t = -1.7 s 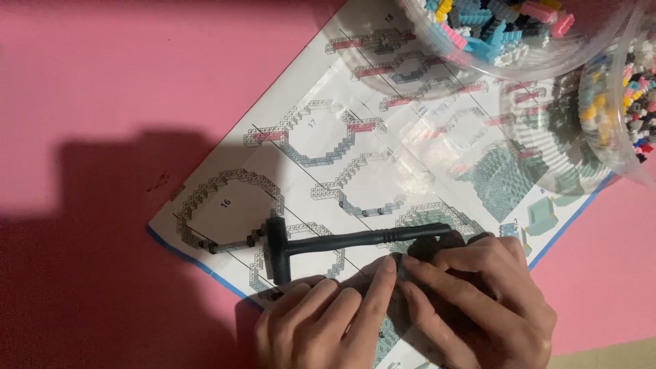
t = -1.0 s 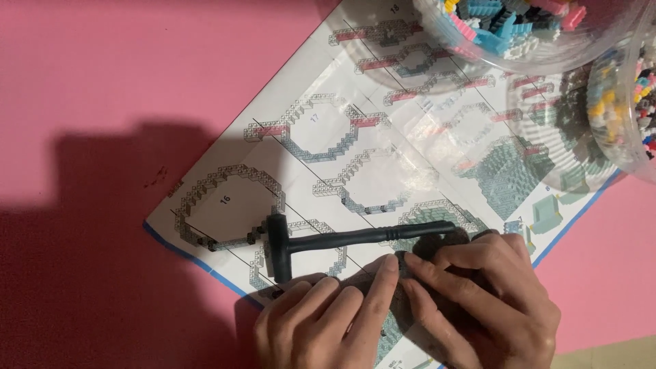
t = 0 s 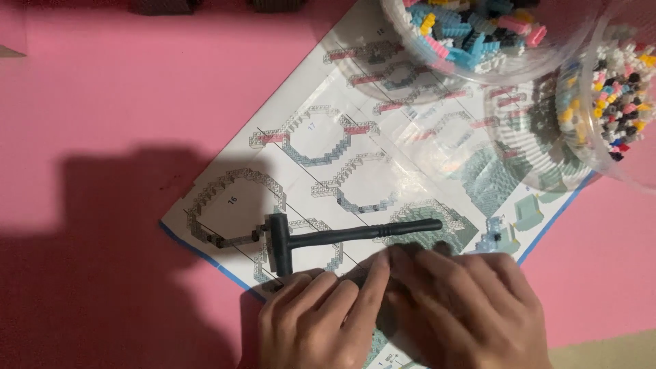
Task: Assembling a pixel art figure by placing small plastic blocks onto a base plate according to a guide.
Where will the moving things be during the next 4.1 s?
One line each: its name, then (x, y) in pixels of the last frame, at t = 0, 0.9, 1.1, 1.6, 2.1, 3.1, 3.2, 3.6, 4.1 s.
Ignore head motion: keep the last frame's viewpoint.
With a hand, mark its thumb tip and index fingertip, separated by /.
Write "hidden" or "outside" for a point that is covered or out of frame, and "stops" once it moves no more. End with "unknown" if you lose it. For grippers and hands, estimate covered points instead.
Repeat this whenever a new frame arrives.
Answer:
curved blue and black block assembly: (486, 242) (426, 286) (430, 283) (431, 287) (431, 287) (431, 287) (431, 287) (433, 287) (425, 284)
left hand: (356, 274)/(384, 254) (392, 307)/(375, 266) (394, 299)/(378, 264) (379, 295)/(389, 282) (389, 320)/(382, 275) (390, 322)/(383, 279) (394, 325)/(383, 284) (378, 286)/(383, 285) (377, 299)/(376, 284)
right hand: (381, 284)/(393, 262) (590, 239)/(599, 220) (652, 144)/outside (596, 11)/outside outside outside/(649, 4) (591, 127)/(614, 104) (521, 227)/(507, 211) (505, 224)/(498, 198)

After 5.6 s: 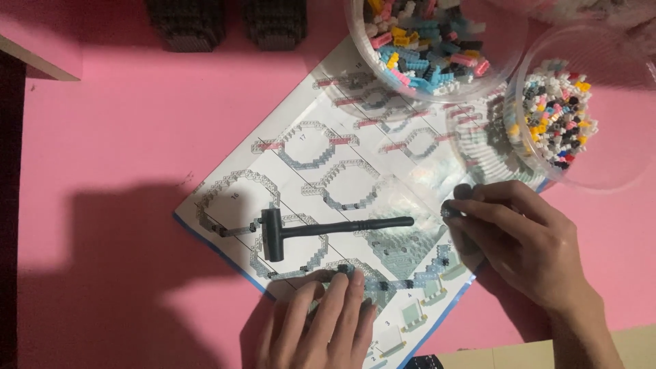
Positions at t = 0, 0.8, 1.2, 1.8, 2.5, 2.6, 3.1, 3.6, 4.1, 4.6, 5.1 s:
curved blue and black block assembly: (398, 285) (377, 312) (379, 321) (357, 270) (362, 273) (362, 274) (363, 273) (364, 274) (364, 274) (365, 275) (355, 278)
small light blue block: (447, 213) (396, 281) (381, 271) (378, 272) (369, 272) (369, 271) (367, 270) (368, 268) (369, 266) (370, 265) (353, 258)
left hand: (372, 302)/(355, 270) (350, 287)/(355, 286) (374, 287)/(352, 284) (337, 294)/(347, 280) (338, 287)/(348, 281) (337, 281)/(348, 283) (339, 279)/(348, 283) (329, 296)/(326, 318) (339, 291)/(344, 283) (323, 308)/(350, 278) (314, 310)/(350, 282)
right hand: (465, 222)/(460, 205) (409, 295)/(397, 271) (390, 286)/(380, 263) (384, 277)/(379, 261) (370, 275)/(368, 261) (371, 276)/(369, 260) (371, 277)/(375, 260) (377, 273)/(377, 262) (367, 293)/(364, 267) (368, 305)/(377, 323) (356, 311)/(363, 317)

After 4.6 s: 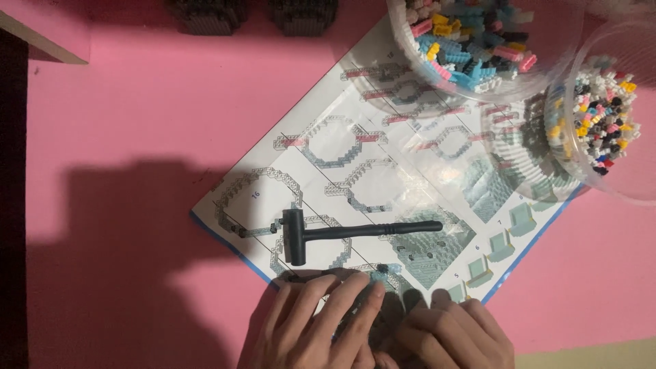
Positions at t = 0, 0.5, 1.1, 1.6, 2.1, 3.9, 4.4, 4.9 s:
curved blue and black block assembly: (387, 279) (378, 282) (424, 299) (427, 290) (423, 289) (429, 281) stops
small light blue block: (394, 269) (377, 262) (383, 269) (385, 259) hidden (376, 258) stops
left hand: (353, 320)/(380, 287) (347, 324)/(382, 293) (390, 336)/(375, 279) (418, 330)/(385, 266) (420, 332)/(380, 256) (408, 348)/(389, 294) unknown
right hand: (397, 316)/(405, 333) (383, 320)/(390, 326) (435, 314)/(445, 287) (432, 284)/(449, 282) (426, 282)/(443, 279) (607, 90)/(606, 91) (526, 323)/(530, 322) (365, 275)/(384, 254)

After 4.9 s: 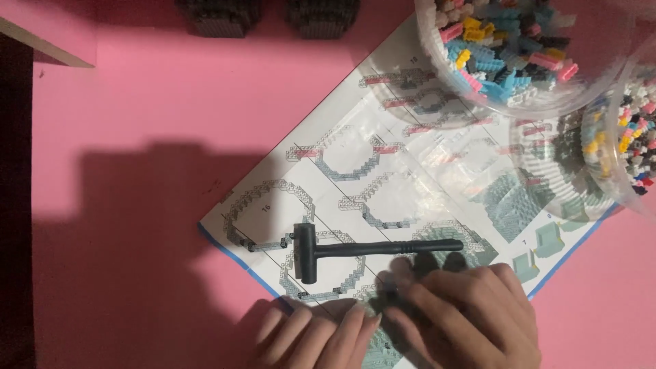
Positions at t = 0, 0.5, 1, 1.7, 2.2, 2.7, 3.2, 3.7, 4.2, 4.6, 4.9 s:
curved blue and black block assembly: (446, 304) (446, 304) (446, 304) (446, 304) (446, 304) (446, 304) (446, 304) (423, 299) (401, 295) (400, 296) (396, 299)
tiny white block: hidden hidden hidden (408, 329) (400, 336) (391, 343) (383, 350) (369, 301) hidden hidden hidden
left hand: (377, 316)/(359, 313) (378, 319)/(381, 331) (377, 334)/(374, 330) (374, 326)/(370, 310) (387, 349)/(386, 334) (400, 360)/(388, 345) (382, 338)/(374, 334) (365, 323)/(353, 304) (351, 306)/(368, 297) (348, 320)/(373, 293) (354, 302)/(376, 287)
right hand: (381, 303)/(402, 281) (389, 329)/(392, 311) (389, 338)/(381, 350) (402, 327)/(410, 318) (401, 359)/(398, 341) (399, 368)/(390, 351) (380, 349)/(382, 340) (361, 311)/(371, 290) (404, 310)/(409, 268) (392, 312)/(400, 278) (390, 310)/(399, 287)

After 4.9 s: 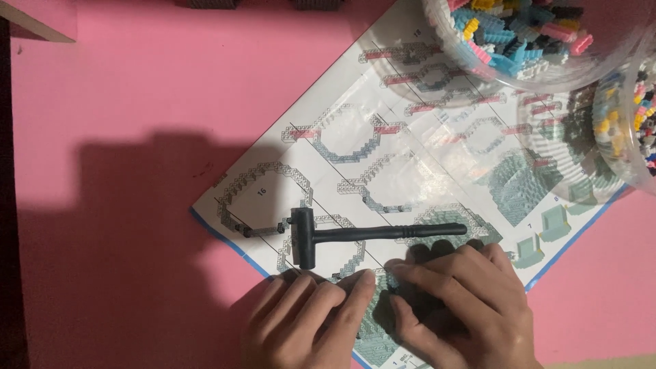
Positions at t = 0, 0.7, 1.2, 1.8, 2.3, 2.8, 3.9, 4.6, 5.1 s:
curved blue and black block assembly: (395, 286) (383, 295) (383, 295) (382, 294) (417, 303) (452, 311) (451, 305) (454, 311) (457, 312)
left hand: (349, 289)/(373, 273) (343, 284)/(367, 279) (347, 278)/(367, 281) (339, 276)/(364, 282) (332, 289)/(369, 281) (415, 362)/(377, 276) (410, 328)/(385, 276) outside/(404, 294) outside/(409, 296)
right hand: (388, 297)/(397, 273) (375, 297)/(387, 281) (377, 302)/(387, 280) (372, 304)/(379, 276) (360, 326)/(379, 278) (496, 286)/(520, 308) (460, 305)/(507, 256) (465, 364)/(480, 275) (462, 364)/(483, 279)

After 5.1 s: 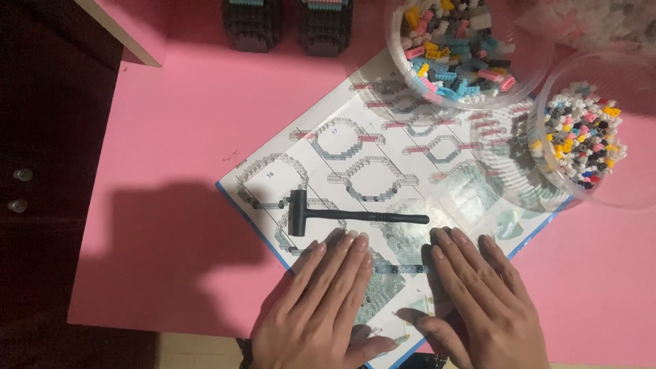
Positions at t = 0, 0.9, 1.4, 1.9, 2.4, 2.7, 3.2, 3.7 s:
left hand: (399, 351)/(370, 252) (370, 291)/(358, 264) (369, 280)/(355, 249) (376, 277)/(362, 240) (379, 279)/(363, 237) (381, 279)/(353, 228) (380, 280)/(344, 228) (344, 280)/(354, 245)
right hand: (415, 323)/(432, 250) (468, 281)/(463, 274) (463, 286)/(449, 283) (452, 275)/(447, 284) (454, 280)/(448, 279) (451, 280)/(446, 279) (444, 282)/(422, 288) (384, 260)/(370, 232)

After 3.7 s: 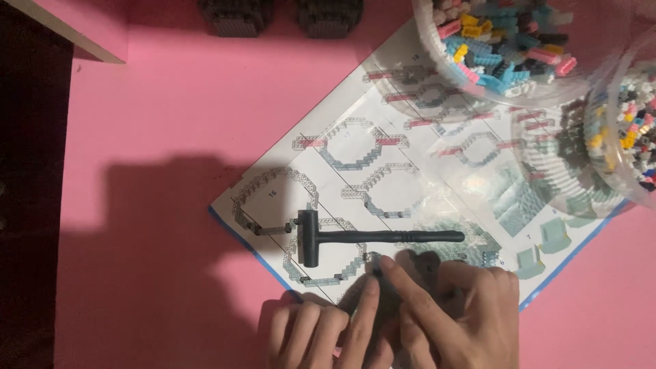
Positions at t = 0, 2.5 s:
left hand: (367, 327)/(375, 280) (381, 324)/(361, 243)
right hand: (412, 296)/(393, 262) (396, 319)/(382, 287)

